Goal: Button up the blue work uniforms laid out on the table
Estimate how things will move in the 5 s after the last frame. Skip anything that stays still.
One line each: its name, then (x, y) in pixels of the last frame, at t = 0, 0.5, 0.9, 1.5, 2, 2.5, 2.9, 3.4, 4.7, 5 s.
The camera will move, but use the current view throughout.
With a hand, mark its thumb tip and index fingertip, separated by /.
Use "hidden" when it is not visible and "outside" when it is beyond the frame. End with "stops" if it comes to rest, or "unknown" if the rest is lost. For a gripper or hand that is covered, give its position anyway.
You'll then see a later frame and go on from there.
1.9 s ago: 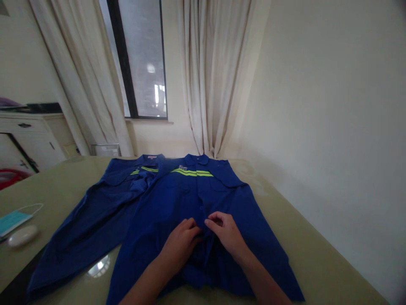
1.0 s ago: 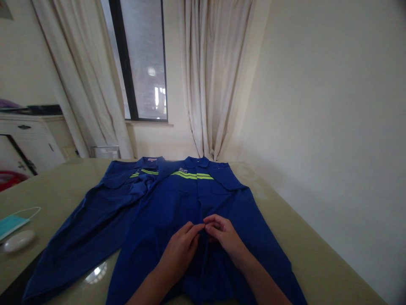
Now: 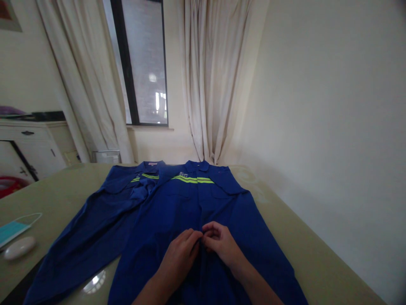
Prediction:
right hand: (199, 239)/(202, 231) (212, 239)/(208, 238) (200, 247)/(202, 238) (206, 233)/(205, 235) (205, 239)/(201, 238) (205, 241)/(200, 240) (204, 241)/(200, 242) (201, 235)/(199, 240) (201, 235)/(202, 239) (203, 235)/(202, 237)

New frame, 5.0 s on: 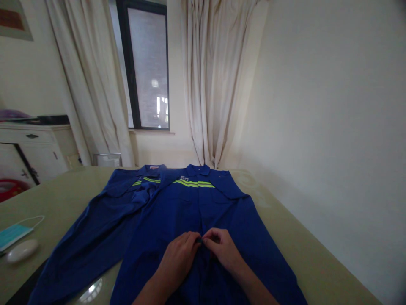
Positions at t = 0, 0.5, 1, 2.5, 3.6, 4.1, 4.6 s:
blue work shirt with neon stripes: (200, 218) (201, 221) (204, 225) (205, 231) stops
left hand: (196, 243)/(202, 242) (203, 266)/(207, 272) (182, 242)/(183, 249) (201, 242)/(201, 243) (203, 232)/(208, 236) (205, 234)/(208, 238) (203, 239)/(209, 235)
right hand: (204, 240)/(203, 242) (213, 241)/(208, 236) (228, 231)/(221, 230) (212, 237)/(208, 233) (210, 227)/(207, 234) (211, 238)/(207, 237) (209, 235)/(209, 236)

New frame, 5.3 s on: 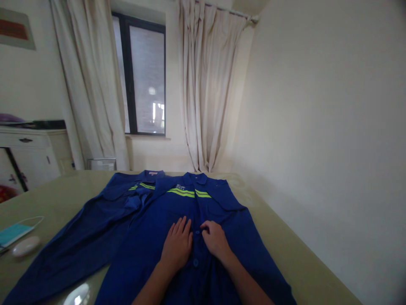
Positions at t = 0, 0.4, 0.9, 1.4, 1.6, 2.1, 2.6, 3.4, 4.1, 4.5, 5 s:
blue work shirt with neon stripes: (195, 231) (193, 241) (198, 242) stops
left hand: (190, 233)/(191, 221) (184, 250)/(186, 231) (193, 225)/(196, 225) (192, 225)/(199, 225) (193, 226)/(199, 222) (193, 224)/(198, 226) (193, 223)/(200, 225) (192, 222)/(197, 223) (195, 221)/(198, 219) (194, 223)/(199, 220) (195, 224)/(200, 222)
right hand: (206, 230)/(200, 228) (200, 229)/(201, 227) (206, 225)/(204, 226) (197, 225)/(199, 224) (201, 225)/(199, 226) (202, 225)/(198, 223) (202, 225)/(197, 224) (199, 222)/(197, 224) stops

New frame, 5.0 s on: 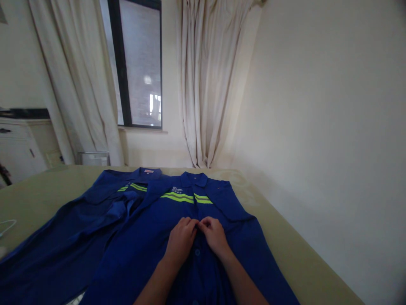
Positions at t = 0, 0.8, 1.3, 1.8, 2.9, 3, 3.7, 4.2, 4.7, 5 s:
blue work shirt with neon stripes: (197, 248) (194, 265) (194, 281) (198, 268) (199, 270) stops
left hand: (193, 227)/(199, 225) (184, 238)/(187, 242) (182, 249)/(186, 248) (193, 221)/(198, 217) (196, 218)/(199, 219) (196, 218)/(200, 220) (194, 217)/(199, 217) (198, 217)/(199, 216) (195, 219)/(201, 217) (195, 217)/(198, 219)
right hand: (200, 224)/(199, 227) (204, 234)/(202, 230) (208, 227)/(201, 224) (198, 220)/(201, 220) (203, 217)/(202, 218) stops

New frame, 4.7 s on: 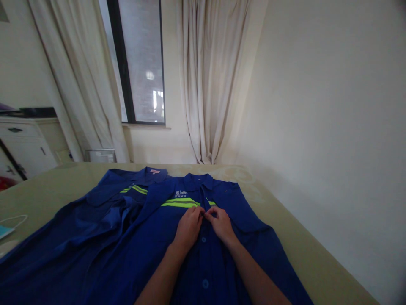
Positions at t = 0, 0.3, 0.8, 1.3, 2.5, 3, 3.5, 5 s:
blue work shirt with neon stripes: (205, 267) (204, 268) (203, 282) (202, 272) (206, 272) stops
left hand: (199, 216)/(205, 214) (200, 214)/(203, 216) (192, 226)/(197, 221) (197, 216)/(196, 217) (198, 204)/(202, 204) stops
right hand: (206, 213)/(206, 215) (208, 214)/(204, 214) (200, 215)/(205, 213) (211, 207)/(207, 204) (203, 207)/(200, 204) (205, 205)/(201, 204) stops

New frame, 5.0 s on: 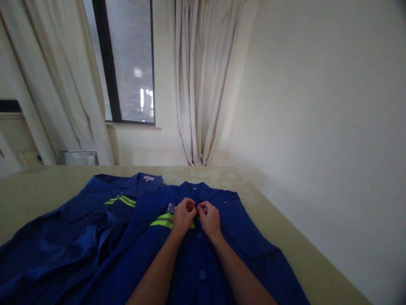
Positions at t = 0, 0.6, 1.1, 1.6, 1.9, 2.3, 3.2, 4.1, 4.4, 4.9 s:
blue work shirt with neon stripes: (202, 280) (200, 277) (193, 254) (195, 240) (192, 243) (191, 256) (197, 244) (197, 240) (196, 236) (196, 236)
left hand: (193, 209)/(196, 206) (192, 204)/(194, 206) (185, 196)/(189, 194) (181, 202)/(189, 194) (180, 239)/(181, 226) (165, 294)/(172, 259) (145, 206)/(141, 198) (154, 202)/(157, 195) (139, 199)/(139, 197) (152, 196)/(150, 188)
right hand: (199, 207)/(197, 208) (207, 203)/(202, 200) (194, 234)/(190, 221) (195, 276)/(187, 235) (191, 284)/(185, 244) outside/(209, 285) (237, 222)/(238, 210) (232, 208)/(238, 209) (231, 201)/(235, 200) (234, 191)/(235, 190)

